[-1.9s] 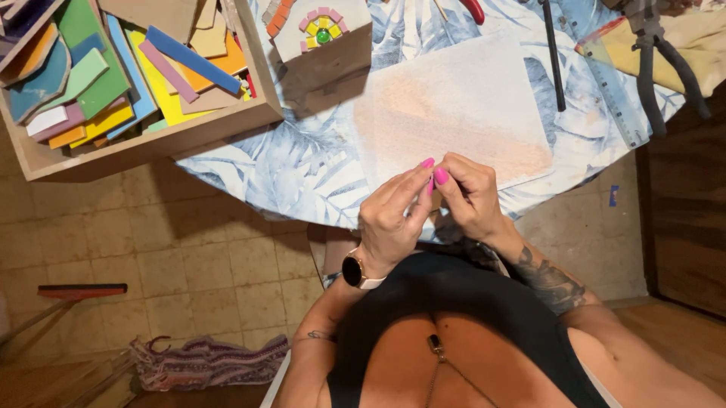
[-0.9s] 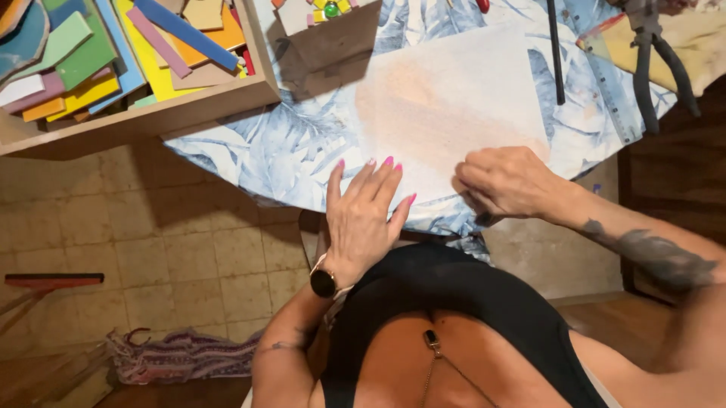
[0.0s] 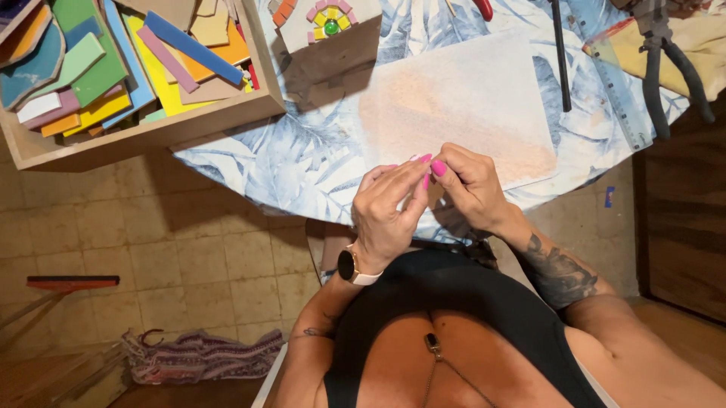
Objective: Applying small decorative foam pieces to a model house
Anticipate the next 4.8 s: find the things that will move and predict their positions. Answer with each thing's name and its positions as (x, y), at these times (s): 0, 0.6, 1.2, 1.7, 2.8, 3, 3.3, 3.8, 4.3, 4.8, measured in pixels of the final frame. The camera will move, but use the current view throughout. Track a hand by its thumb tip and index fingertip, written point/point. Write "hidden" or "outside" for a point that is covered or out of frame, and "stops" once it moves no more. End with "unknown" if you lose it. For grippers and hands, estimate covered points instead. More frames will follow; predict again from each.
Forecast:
small pink mosaic tile piece: (431, 165) (428, 169) hidden hidden (431, 167) (431, 167) (430, 160) (429, 148) (427, 135) (409, 73)
left hand: (425, 180)/(434, 161) (424, 181)/(431, 163) (409, 195)/(403, 177) (420, 185)/(418, 157) (428, 173)/(433, 164) (428, 174)/(432, 166) (414, 184)/(409, 165) (402, 192)/(402, 172) (420, 149)/(429, 123) (402, 84)/(405, 59)
right hand: (436, 162)/(434, 182) (432, 166)/(432, 186) (373, 126)/(396, 128) (447, 170)/(456, 187) (436, 159)/(437, 181) (434, 161)/(436, 182) (416, 158)/(427, 161) (412, 163)/(422, 157) (435, 129)/(438, 149) (416, 64)/(413, 91)

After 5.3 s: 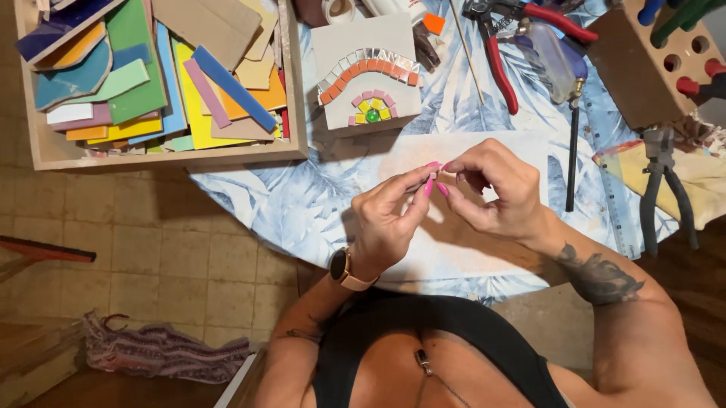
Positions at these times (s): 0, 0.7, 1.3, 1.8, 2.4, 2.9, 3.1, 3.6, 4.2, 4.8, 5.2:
small pink mosaic tile piece: (433, 175) (377, 117) hidden hidden hidden hidden hidden hidden (452, 230) (445, 234) (441, 231)
left hand: (425, 186)/(432, 169) (365, 186)/(367, 165) (335, 150)/(322, 122) (341, 151)/(326, 125) (333, 152)/(318, 126) (327, 158)/(315, 127) (331, 156)/(316, 127) (331, 160)/(309, 135) (445, 250)/(446, 239) (440, 254)/(442, 244) (433, 249)/(434, 238)
right hand: (442, 181)/(449, 167) (385, 120)/(383, 111) (324, 109)/(319, 103) (328, 114)/(322, 108) (356, 90)/(340, 80) (350, 103)/(343, 95) (348, 104)/(333, 95) (353, 105)/(354, 92) (462, 226)/(468, 218) (456, 231)/(462, 221) (456, 224)/(440, 223)

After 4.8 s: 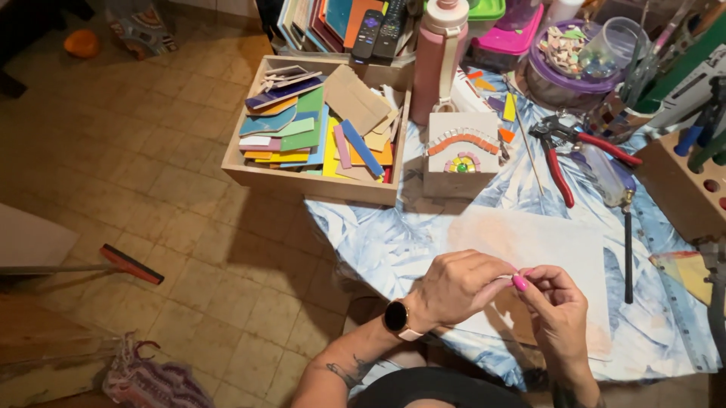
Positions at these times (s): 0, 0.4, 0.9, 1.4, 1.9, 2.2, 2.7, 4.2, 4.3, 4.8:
small pink mosaic tile piece: (514, 275) (512, 270) (501, 251) (503, 253) (501, 255) (500, 260) hidden (508, 285) stops
left hand: (512, 280)/(513, 272) (507, 271)/(508, 263) (498, 259)/(504, 247) (499, 257)/(507, 247) (493, 262)/(500, 250) (493, 270)/(500, 259) (483, 353)/(483, 307) (504, 301)/(506, 277) (503, 299)/(510, 279) (499, 295)/(508, 281)
right hand: (521, 284)/(528, 277) (523, 274)/(507, 273) (502, 252)/(492, 253) (504, 254)/(495, 259) (509, 254)/(491, 262) (502, 261)/(492, 279) (518, 312)/(527, 317) (517, 283)/(507, 302) (516, 281)/(506, 300) (507, 285)/(498, 302)

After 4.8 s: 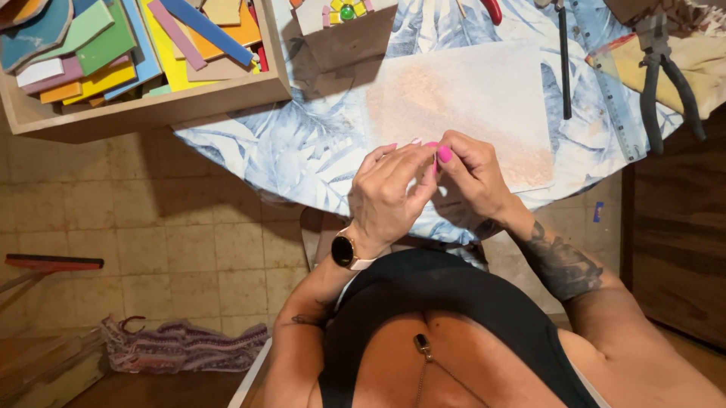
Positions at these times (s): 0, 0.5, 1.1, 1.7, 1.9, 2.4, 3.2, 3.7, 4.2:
small pink mosaic tile piece: (437, 151) hidden hidden (441, 157) (440, 158) (441, 165) hidden hidden hidden
left hand: (432, 167)/(438, 148) (428, 228)/(419, 181) (435, 225)/(421, 174) (432, 170)/(448, 143) (428, 171)/(443, 144) (436, 174)/(442, 160) (442, 193)/(432, 162) (441, 229)/(426, 175) (438, 234)/(426, 176)
right hand: (439, 150)/(435, 170) (433, 162)/(446, 163) (479, 190)/(483, 176) (443, 155)/(443, 175) (443, 150)/(439, 166) (447, 150)/(441, 167) (446, 161)/(448, 176) (378, 111)/(387, 112) (399, 133)/(412, 134)

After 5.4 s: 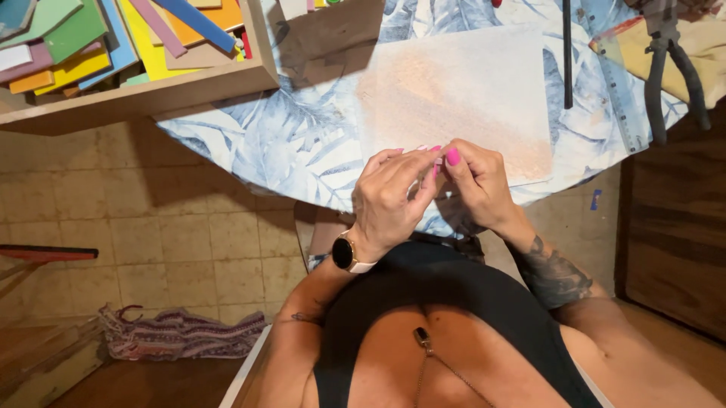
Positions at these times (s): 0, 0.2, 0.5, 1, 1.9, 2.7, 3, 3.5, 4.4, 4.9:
left hand: (435, 170)/(441, 152) (433, 170)/(439, 154) (430, 181)/(422, 154) (426, 219)/(416, 167) (431, 231)/(415, 167) (431, 174)/(441, 148) (427, 173)/(438, 153) (431, 174)/(437, 161) (431, 222)/(418, 171) (429, 229)/(416, 172)
right hand: (449, 151)/(440, 173) (440, 153)/(437, 174) (435, 156)/(438, 171) (379, 100)/(394, 109) (475, 185)/(479, 177) (445, 147)/(437, 161) (443, 154)/(433, 167) (444, 156)/(438, 180) (358, 103)/(377, 103) (409, 134)/(418, 124)

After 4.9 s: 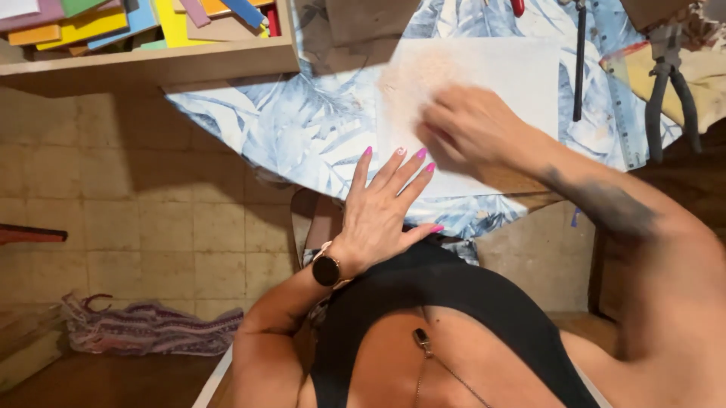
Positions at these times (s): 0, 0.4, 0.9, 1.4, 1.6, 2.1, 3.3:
left hand: (440, 228)/(432, 170) (440, 229)/(431, 167) (439, 227)/(432, 167) (452, 162)/(459, 137) (455, 155)/(465, 132) (452, 154)/(459, 135) (448, 157)/(454, 140)
right hand: (426, 133)/(435, 124) (471, 186)/(477, 177) (431, 138)/(445, 141) (468, 139)/(451, 153) (469, 136)/(447, 146) (472, 135)/(449, 150) (465, 147)/(447, 154)

